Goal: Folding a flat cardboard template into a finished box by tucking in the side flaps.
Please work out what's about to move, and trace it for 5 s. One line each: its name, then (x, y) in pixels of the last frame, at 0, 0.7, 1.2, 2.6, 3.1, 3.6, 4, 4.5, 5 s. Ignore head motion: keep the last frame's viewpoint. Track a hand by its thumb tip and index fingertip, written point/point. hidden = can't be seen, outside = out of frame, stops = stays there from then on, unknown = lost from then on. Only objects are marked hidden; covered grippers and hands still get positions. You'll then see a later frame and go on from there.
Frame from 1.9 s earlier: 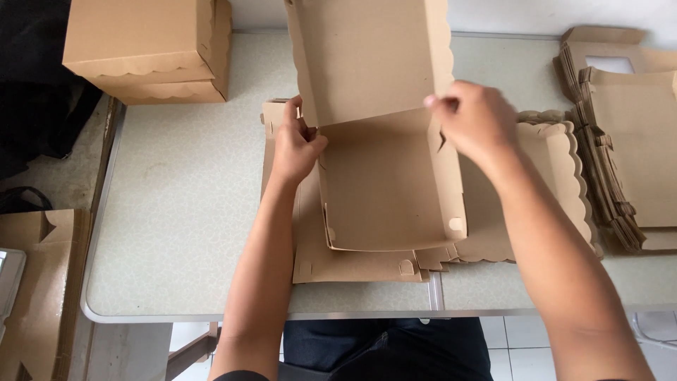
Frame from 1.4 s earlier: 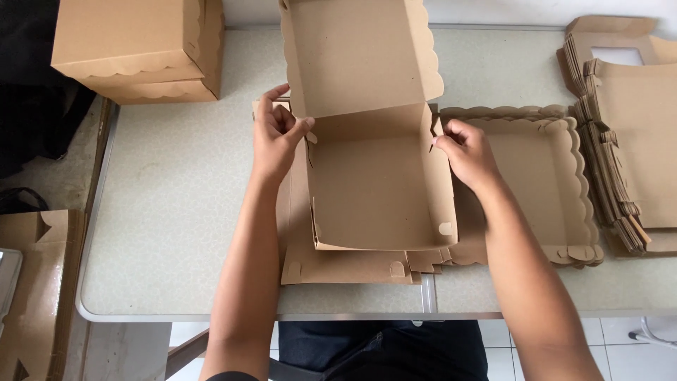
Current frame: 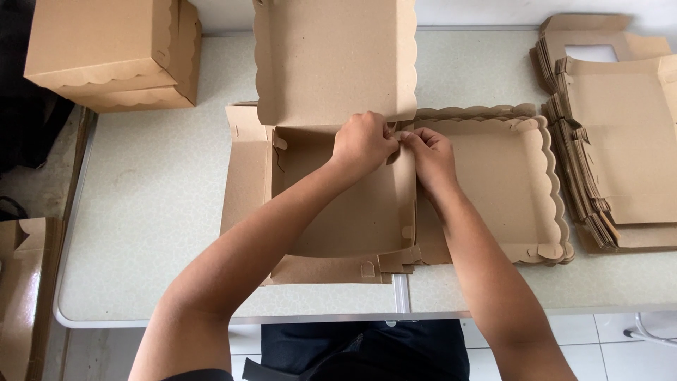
brown cardboard box with scalloped lid: (336, 132) (331, 127) (327, 129) (320, 129) (322, 126) (341, 112) (337, 119) (336, 99) (293, 85)
left hand: (393, 144)/(383, 147) (382, 145)/(377, 145) (384, 152)/(380, 152) (378, 136)/(382, 143) (381, 140)/(383, 153) (398, 202)/(378, 196) (333, 224)/(338, 229) (290, 201)/(302, 208) (386, 125)/(380, 110)
right hand: (404, 136)/(401, 144) (394, 138)/(392, 149) (397, 140)/(395, 152) (387, 140)/(387, 152) (388, 134)/(398, 144) (403, 130)/(412, 147) (451, 74)/(468, 64) (487, 67)/(495, 79) (385, 120)/(407, 132)

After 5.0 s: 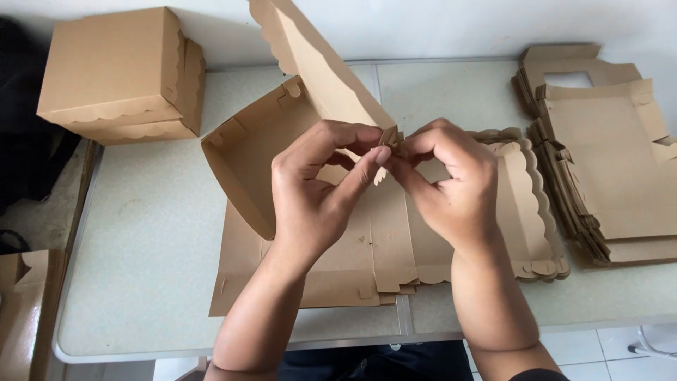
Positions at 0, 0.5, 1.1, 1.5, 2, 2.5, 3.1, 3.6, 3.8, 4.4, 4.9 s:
brown cardboard box with scalloped lid: (301, 122) (287, 119) (289, 116) (287, 110) stops
left hand: (386, 155)/(380, 142) (363, 153)/(365, 147) (367, 156)/(366, 148) (360, 157)/(360, 152) (357, 156)/(358, 156) (364, 155)/(361, 144) (358, 156)/(357, 156) (357, 156)/(356, 153) (362, 157)/(360, 155) (361, 162)/(364, 156) (356, 159)/(365, 153)
right hand: (384, 149)/(405, 160) (379, 153)/(388, 157) (380, 151)/(391, 163) (374, 155)/(381, 164) (376, 159)/(384, 166) (378, 153)/(389, 163) (368, 158)/(383, 167) (382, 158)/(390, 159) (383, 159)/(390, 161) (379, 161)/(391, 165) (384, 154)/(390, 157)

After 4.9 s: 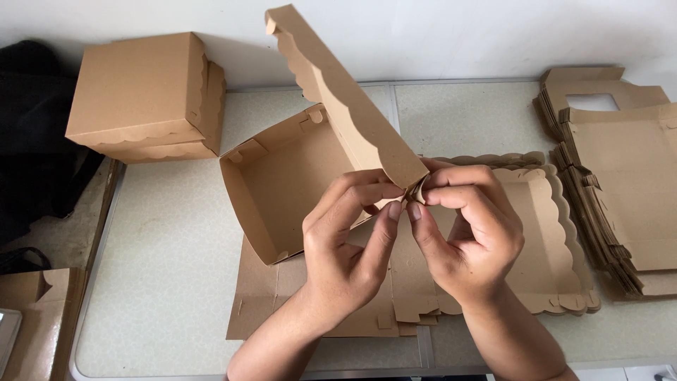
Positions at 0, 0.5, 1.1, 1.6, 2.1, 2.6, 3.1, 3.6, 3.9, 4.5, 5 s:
brown cardboard box with scalloped lid: (320, 146) (311, 152) (304, 159) (310, 156) (370, 193) (364, 192) (423, 222) (427, 218) (412, 214) (409, 214) (399, 215)
left hand: (392, 204)/(401, 196) (398, 201)/(399, 199) (401, 201)/(388, 204) (410, 209)/(371, 177) (304, 170)/(275, 126) (293, 172)/(315, 140) (356, 219)/(378, 147) (416, 235)/(407, 163) (399, 219)/(406, 211) (397, 221)/(400, 216) (395, 218)/(398, 213)
right hand: (419, 196)/(424, 198) (412, 197)/(420, 200) (396, 198)/(409, 199) (414, 185)/(438, 162) (540, 121)/(552, 101) (528, 113)/(558, 91) (469, 188)/(460, 153) (470, 200)/(472, 185) (437, 205)/(445, 206) (421, 218)/(430, 221) (420, 217)/(425, 226)

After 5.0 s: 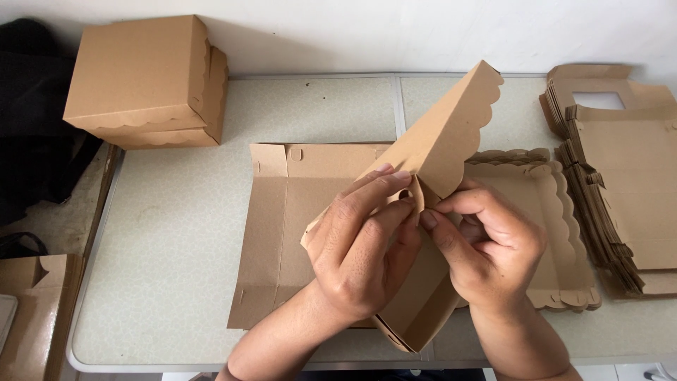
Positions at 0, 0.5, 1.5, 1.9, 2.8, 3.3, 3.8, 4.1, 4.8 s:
left hand: (409, 209)/(411, 204) (410, 206)/(408, 209) (415, 212)/(414, 210) (411, 201)/(413, 201) (422, 222)/(432, 211) (419, 215)/(423, 206) (418, 219)/(424, 210) (424, 218)/(428, 208) (427, 215)/(421, 186)
right hand: (430, 210)/(435, 219) (429, 216)/(433, 220) (435, 219)/(436, 222) (436, 208)/(443, 199) (455, 210)/(463, 205) (461, 216)/(459, 209) (444, 203)/(434, 179) (443, 204)/(427, 171) (444, 207)/(463, 227)

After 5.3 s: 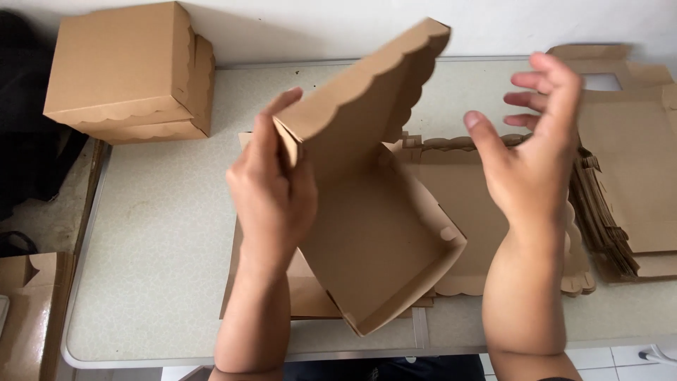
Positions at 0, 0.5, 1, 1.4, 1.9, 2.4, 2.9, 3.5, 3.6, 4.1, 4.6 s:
brown cardboard box with scalloped lid: (370, 185) (374, 156) (375, 172) (378, 188) (376, 201) (369, 213) (372, 204) (366, 166) (364, 169) (363, 168) (361, 152)
left hand: (292, 157)/(294, 93) (278, 126)/(292, 94) (294, 127)/(307, 132) (307, 143)/(320, 119) (305, 163)/(316, 133) (295, 235)/(287, 163) (313, 256)/(296, 176) (297, 190)/(278, 129) (299, 189)/(276, 130) (304, 200)/(277, 143) (284, 216)/(282, 158)
right hand: (481, 108)/(527, 82) (454, 101)/(488, 138) (453, 135)/(449, 130) (450, 139)/(436, 129) (433, 171)/(424, 141) (467, 253)/(457, 179) (461, 236)/(452, 181) (460, 185)/(453, 139) (454, 189)/(448, 141) (445, 204)/(447, 164) (446, 216)/(436, 172)

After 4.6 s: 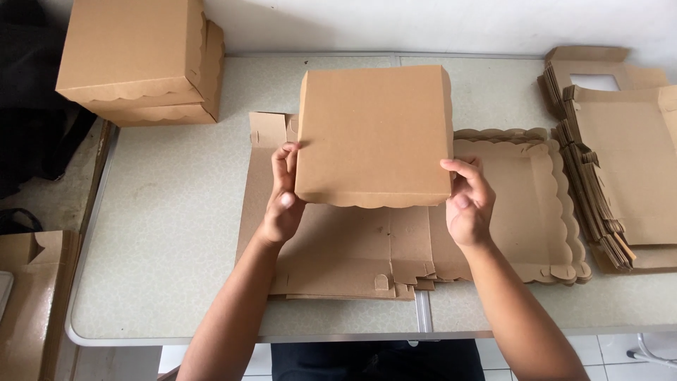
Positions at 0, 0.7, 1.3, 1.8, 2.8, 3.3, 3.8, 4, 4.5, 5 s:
brown cardboard box with scalloped lid: (373, 138) (374, 192) (367, 190) (364, 185) (322, 141) (131, 39) (70, 22) (73, 20) (68, 14) (79, 11)
left hand: (296, 199)/(294, 143) (317, 172)/(309, 187) (304, 165)/(306, 184) (305, 171)/(316, 163) (281, 163)/(294, 156) (288, 158)/(302, 152) (290, 169)/(284, 175) (298, 168)/(294, 175) (299, 167)/(309, 166) (301, 164)/(309, 169)
right hand: (454, 202)/(445, 161) (435, 172)/(439, 185) (424, 170)/(426, 190) (417, 186)/(418, 176) (386, 169)/(391, 131) (184, 34)/(212, 32) (124, 51)/(131, 2) (119, 63)/(104, 32) (107, 67)/(124, 44) (135, 69)/(80, 39)

